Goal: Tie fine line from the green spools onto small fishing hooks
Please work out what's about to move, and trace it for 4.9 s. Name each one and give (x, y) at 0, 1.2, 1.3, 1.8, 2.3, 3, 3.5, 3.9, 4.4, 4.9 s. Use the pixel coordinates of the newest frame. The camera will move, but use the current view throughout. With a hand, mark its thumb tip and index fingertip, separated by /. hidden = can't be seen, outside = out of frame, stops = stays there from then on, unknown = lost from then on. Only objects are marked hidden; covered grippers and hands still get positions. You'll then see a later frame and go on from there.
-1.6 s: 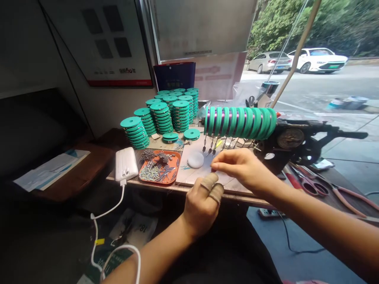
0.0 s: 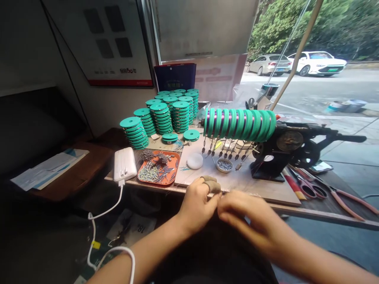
left hand: (221, 193)/(225, 194) (218, 191)/(223, 191) (216, 191)/(222, 187) (227, 194)/(219, 194) (227, 195)/(219, 194) (217, 192)/(225, 192) (226, 195)/(221, 194) (230, 197)/(227, 194) (221, 196)/(225, 197) (229, 199)/(228, 204)
right hand: (224, 206)/(223, 218) (220, 186)/(220, 194) (210, 172)/(214, 179) (233, 213)/(223, 209) (230, 208)/(221, 205) (203, 171)/(208, 175) (233, 214)/(223, 207) (227, 202)/(225, 208) (232, 195)/(233, 203) (234, 213)/(227, 220)

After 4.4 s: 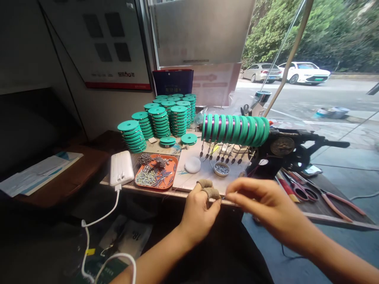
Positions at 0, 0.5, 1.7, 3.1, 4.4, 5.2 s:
fine pink line with small hook: hidden hidden (230, 205) (240, 211) stops
left hand: (219, 200)/(223, 201) (227, 204)/(227, 209) (228, 206)/(224, 204) (240, 216)/(236, 216) (240, 212)/(243, 217) (238, 210)/(237, 213)
right hand: (231, 199)/(231, 208) (232, 218)/(225, 224) (235, 223)/(224, 217) (240, 227)/(245, 233) (244, 210)/(241, 217) (244, 210)/(244, 212)

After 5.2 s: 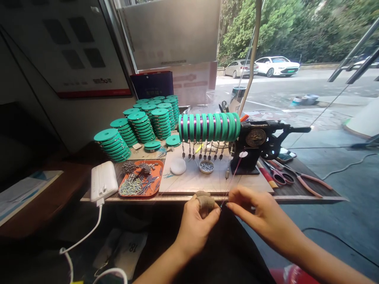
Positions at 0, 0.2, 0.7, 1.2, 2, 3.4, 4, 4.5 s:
left hand: (220, 208)/(220, 211) (221, 208)/(219, 212) (225, 211)/(220, 211) (222, 216)/(221, 211) (225, 212)/(221, 212) (228, 213)/(224, 211) (227, 214)/(225, 213) (219, 221)/(222, 212)
right hand: (225, 207)/(226, 209) (221, 218)/(225, 228) (229, 210)/(232, 221) (229, 218)/(224, 217) (221, 206)/(219, 209) (235, 217)/(219, 211) (227, 206)/(224, 206) (225, 205)/(222, 211)

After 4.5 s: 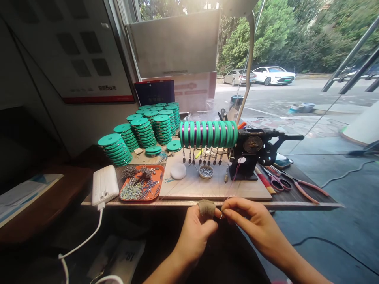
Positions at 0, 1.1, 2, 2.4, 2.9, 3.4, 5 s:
fine pink line with small hook: (222, 215) (218, 211) (223, 210) (227, 209) (203, 208) (182, 200) hidden
left hand: (218, 225)/(222, 216) (224, 217)/(220, 217) (228, 218)/(222, 217) (228, 208)/(228, 218) (206, 206)/(200, 211) (184, 197)/(175, 206) (226, 212)/(223, 211)
right hand: (224, 209)/(222, 215) (222, 214)/(218, 218) (237, 202)/(234, 209) (239, 201)/(234, 207) (219, 207)/(216, 211) (209, 209)/(205, 213) (155, 206)/(156, 204)

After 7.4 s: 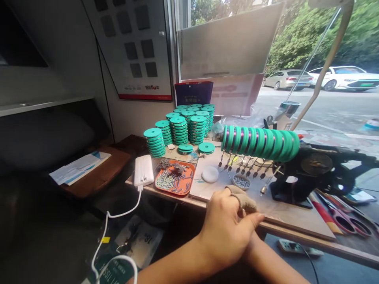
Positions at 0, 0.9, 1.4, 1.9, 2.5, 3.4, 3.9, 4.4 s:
pink-handled pliers: (367, 217) (367, 217) (367, 217) (367, 217) (367, 217) (277, 239) (267, 237) outside
fine pink line with small hook: hidden (248, 214) (244, 212) (230, 211) (235, 218) (244, 230) (250, 230) (250, 230)
left hand: (259, 214)/(258, 217) (241, 200)/(242, 203) (245, 201)/(246, 205) (224, 204)/(227, 213) (244, 234)/(240, 237) (243, 233)/(242, 233) (250, 246)/(246, 242) (250, 237)/(244, 239)

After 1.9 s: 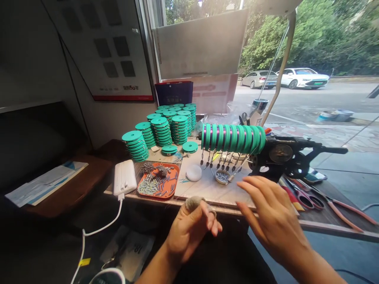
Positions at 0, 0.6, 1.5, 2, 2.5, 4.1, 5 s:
pink-handled pliers: (340, 208) (340, 208) (255, 230) (246, 230) (354, 218) (370, 216) (370, 216)
fine pink line with small hook: (208, 211) (214, 218) (223, 228) (228, 227) (228, 227) hidden (224, 211)
left hand: (203, 206)/(207, 214) (222, 233)/(220, 236) (222, 231)/(222, 231) (228, 244)/(225, 240) (228, 235)/(223, 237) (249, 213)/(258, 201) (224, 209)/(224, 209)
right hand: (236, 208)/(232, 198) (300, 236)/(283, 230) (265, 238)/(256, 239) (241, 232)/(241, 247) (324, 218)/(321, 213) (229, 175)/(240, 196) (303, 195)/(295, 185)

